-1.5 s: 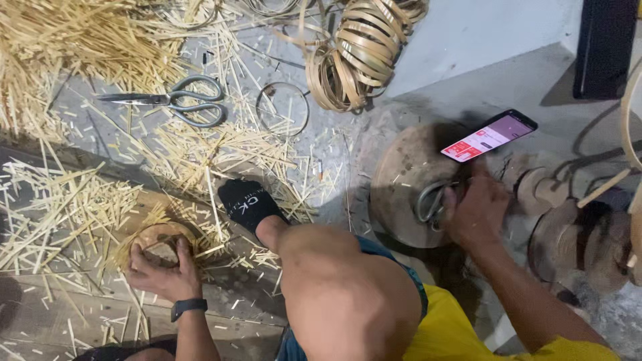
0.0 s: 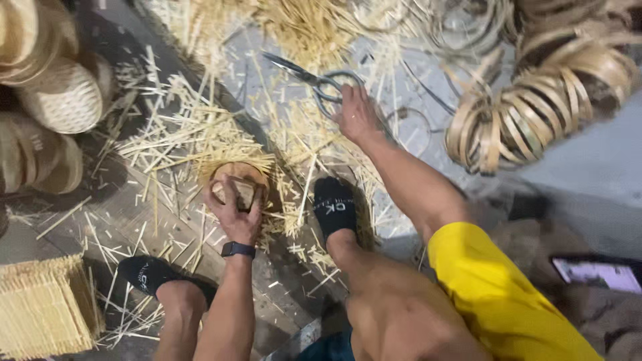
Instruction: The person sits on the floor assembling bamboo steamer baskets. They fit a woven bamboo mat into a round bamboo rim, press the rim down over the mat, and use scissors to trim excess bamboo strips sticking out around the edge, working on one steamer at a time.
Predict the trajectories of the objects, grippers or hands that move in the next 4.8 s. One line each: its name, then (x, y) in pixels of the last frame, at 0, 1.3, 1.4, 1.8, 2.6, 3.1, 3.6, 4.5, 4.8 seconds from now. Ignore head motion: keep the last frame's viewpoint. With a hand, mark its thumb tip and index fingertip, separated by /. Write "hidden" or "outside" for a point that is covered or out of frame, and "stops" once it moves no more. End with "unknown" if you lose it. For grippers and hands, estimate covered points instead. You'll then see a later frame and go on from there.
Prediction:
large metal scissors: (319, 82) (295, 132) (303, 131) (302, 130) (297, 133) (297, 135) (288, 139) (283, 139) (308, 104)
round wooden mold with block handle: (239, 189) (260, 167) (258, 167) (259, 168) (252, 173) (247, 177) (251, 176) stops
small round woven bamboo basket: (239, 183) (255, 167) (253, 167) (253, 169) (249, 172) (246, 175) stops
left hand: (261, 191)/(225, 168) (275, 177)/(245, 155) (271, 180)/(239, 155) (263, 188)/(244, 156) (271, 188)/(261, 170) (263, 185)/(224, 166) (258, 189)/(241, 155) (271, 192)/(257, 160) (242, 174)/(215, 163)
right hand: (333, 114)/(342, 87) (315, 136)/(326, 121) (318, 136)/(327, 121) (314, 140)/(329, 120) (318, 130)/(330, 122) (307, 137)/(320, 119) (303, 148)/(317, 125) (305, 140)/(315, 121) (322, 122)/(338, 113)

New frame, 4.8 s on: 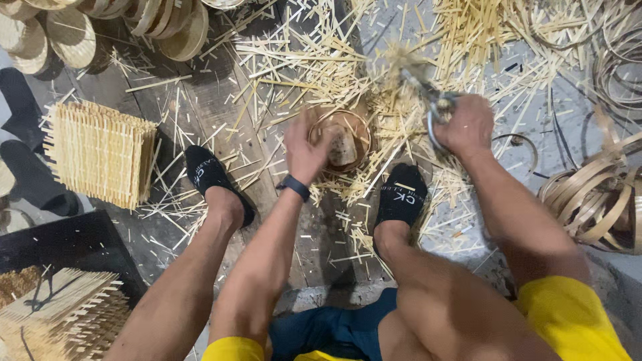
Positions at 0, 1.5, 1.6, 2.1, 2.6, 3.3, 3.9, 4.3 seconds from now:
large metal scissors: (431, 98) (444, 81) stops
round wooden mold with block handle: (341, 142) (358, 146) (356, 140) (380, 138) (374, 142) (328, 139) (321, 134) (321, 134)
small round woven bamboo basket: (340, 141) (343, 140) (340, 131) (319, 149) hidden hidden hidden hidden
woven bamboo mat: hidden hidden hidden hidden hidden hidden (88, 132) (140, 62)
left hand: (336, 134)/(315, 111) (336, 143)/(331, 132) (333, 132)/(332, 124) (310, 122)/(308, 117) (286, 54)/(293, 68) (184, 116)/(158, 96) (126, 153)/(114, 152) (154, 118)/(155, 117)
right hand: (433, 122)/(454, 122) (361, 147)/(362, 141) (349, 150)/(355, 143) (397, 130)/(387, 141) (390, 134)/(381, 144) (348, 137)/(346, 129) (359, 137)/(355, 140) (382, 119)/(364, 120)

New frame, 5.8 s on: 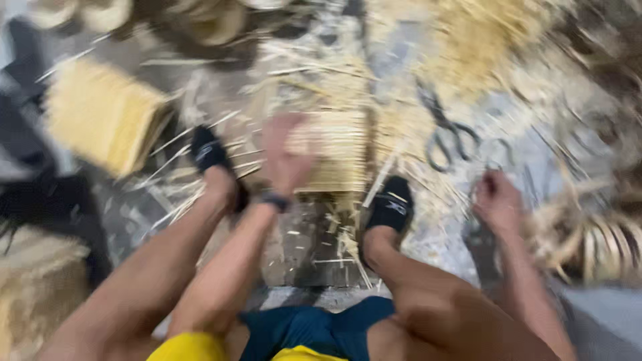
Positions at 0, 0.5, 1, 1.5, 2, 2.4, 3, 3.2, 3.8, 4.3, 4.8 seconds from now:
thin bamboo rim ring: (493, 162) (397, 173) (354, 147) (319, 136) (328, 148) (327, 153) (328, 154) (329, 154) (332, 156) stops
left hand: (312, 137)/(303, 122) (341, 99)/(366, 135) (302, 95)/(332, 115) (287, 101)/(282, 116) (299, 137)/(297, 133) (298, 145)/(294, 142) (301, 149)/(295, 142) (301, 150)/(296, 145) (324, 132)/(322, 126) (332, 128)/(333, 126) (334, 122)/(332, 127)
right hand: (479, 179)/(482, 174) (378, 148)/(366, 125) (317, 123)/(332, 101) (350, 114)/(362, 131) (356, 143)/(360, 140) (355, 145)/(358, 139) (353, 143)/(357, 137) (353, 145)/(356, 139) (328, 179)/(328, 190) (324, 179)/(324, 194) (341, 169)/(340, 180)

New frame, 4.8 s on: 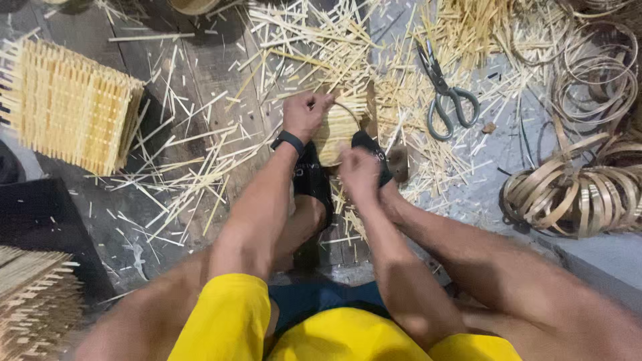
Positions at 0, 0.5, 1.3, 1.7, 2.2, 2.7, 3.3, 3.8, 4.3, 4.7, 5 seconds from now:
large metal scissors: (443, 89) (443, 89) (438, 89) (435, 128) (403, 115) (403, 113) (391, 106) (394, 106) (402, 112) (393, 112) (395, 119)
round wooden mold with block handle: hidden hidden (324, 118) (343, 119) (343, 116) (343, 117) (347, 120) (343, 118) (341, 116) (348, 125) (349, 124)
thin bamboo rim ring: (334, 131) (334, 131) (324, 116) (342, 116) (343, 114) (343, 115) (348, 119) (344, 118) (342, 116) (349, 125) (350, 124)
woven bamboo mat: (335, 126) (335, 130) (331, 114) (352, 112) (352, 110) (352, 112) (355, 116) (352, 115) (350, 113) (357, 120) (358, 119)
left hand: (332, 93)/(329, 99) (333, 90)/(323, 104) (331, 139)/(308, 114) (353, 138)/(355, 107) (356, 134)/(340, 102) (355, 140)/(345, 102) (354, 137)/(338, 101) (344, 133)/(335, 100) (341, 132)/(336, 98) (359, 145)/(347, 111) (368, 135)/(354, 104)
right hand: (342, 143)/(341, 154) (354, 112)/(362, 115) (439, 118)/(458, 100) (419, 140)/(438, 136) (415, 126)/(424, 115) (407, 131)/(428, 117) (408, 118)/(421, 104) (410, 118)/(422, 105) (406, 127)/(426, 113) (407, 122)/(417, 109) (405, 131)/(421, 127)

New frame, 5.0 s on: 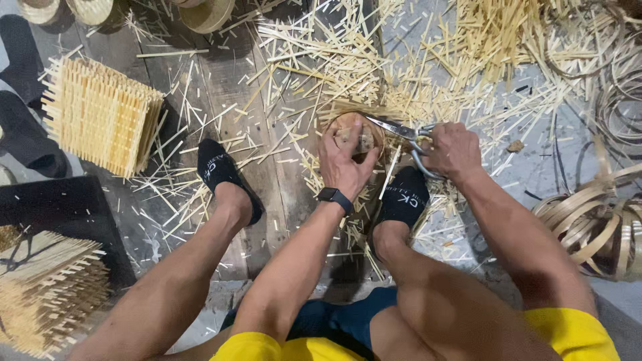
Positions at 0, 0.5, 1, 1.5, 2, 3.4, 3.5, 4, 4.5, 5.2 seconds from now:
large metal scissors: (409, 133) (413, 126) (416, 127) (412, 125) (414, 119) (457, 91) stops
round wooden mold with block handle: (354, 139) (352, 134) (351, 136) (357, 136) (356, 139) (357, 155) (358, 157) (354, 146) (351, 145) (380, 145)
thin bamboo rim ring: (355, 139) (352, 135) (352, 136) (357, 136) (355, 139) (359, 148) (359, 150) (354, 149) (349, 143) (306, 144)
woven bamboo mat: (355, 137) (352, 133) (352, 136) (357, 136) (355, 139) (358, 150) (359, 152) (354, 149) (349, 143) (306, 144)
left hand: (374, 152)/(359, 119) (365, 156)/(364, 129) (367, 154)/(351, 124) (363, 156)/(349, 116) (350, 161)/(362, 122) (348, 123)/(346, 117) (350, 124)/(348, 118) (329, 145)/(336, 143) (331, 146)/(329, 136) (308, 102)/(309, 105)
right hand: (421, 147)/(439, 143) (425, 138)/(445, 130) (423, 142)/(445, 131) (420, 140)/(443, 126) (421, 134)/(442, 122) (386, 144)/(388, 134) (380, 141)/(381, 140) (382, 156)/(381, 158) (377, 143)/(390, 154) (396, 148)/(385, 139)

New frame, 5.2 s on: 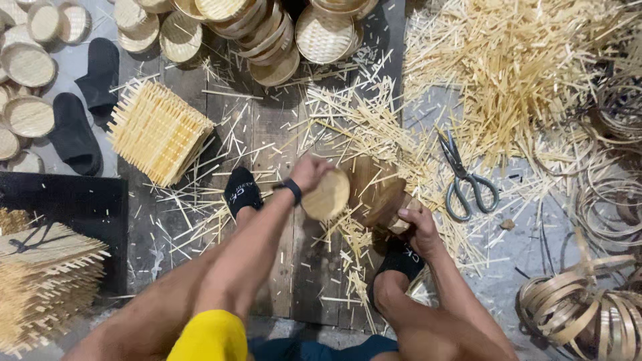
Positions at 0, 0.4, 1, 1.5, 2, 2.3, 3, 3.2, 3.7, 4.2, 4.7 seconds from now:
round wooden mold with block handle: (391, 207) (389, 206) (360, 200) (354, 189) (350, 184) (350, 184) (350, 184) (350, 184) hidden hidden hidden
woven bamboo mat: (159, 130) (159, 130) (159, 130) (156, 121) (186, 122) (193, 134) (197, 142) (175, 125) (335, 172) (349, 191) (336, 198)
left hand: (335, 160)/(334, 162) (327, 55)/(323, 53) (343, 177)/(336, 167) (181, 152)/(168, 146) (210, 145)/(207, 146) (213, 156)/(204, 147) (183, 167)/(184, 175) (150, 148)/(153, 157) (291, 168)/(289, 168) (328, 189)/(311, 171) (306, 196)/(291, 181)
right hand: (405, 212)/(396, 203) (402, 211)/(393, 204) (376, 200)/(376, 198) (375, 199)/(372, 193) (374, 195)/(371, 188) (380, 201)/(374, 200) (378, 203)/(372, 208) (381, 202)/(374, 208) (406, 185)/(389, 185) (376, 186)/(379, 178) (487, 235)/(521, 233)

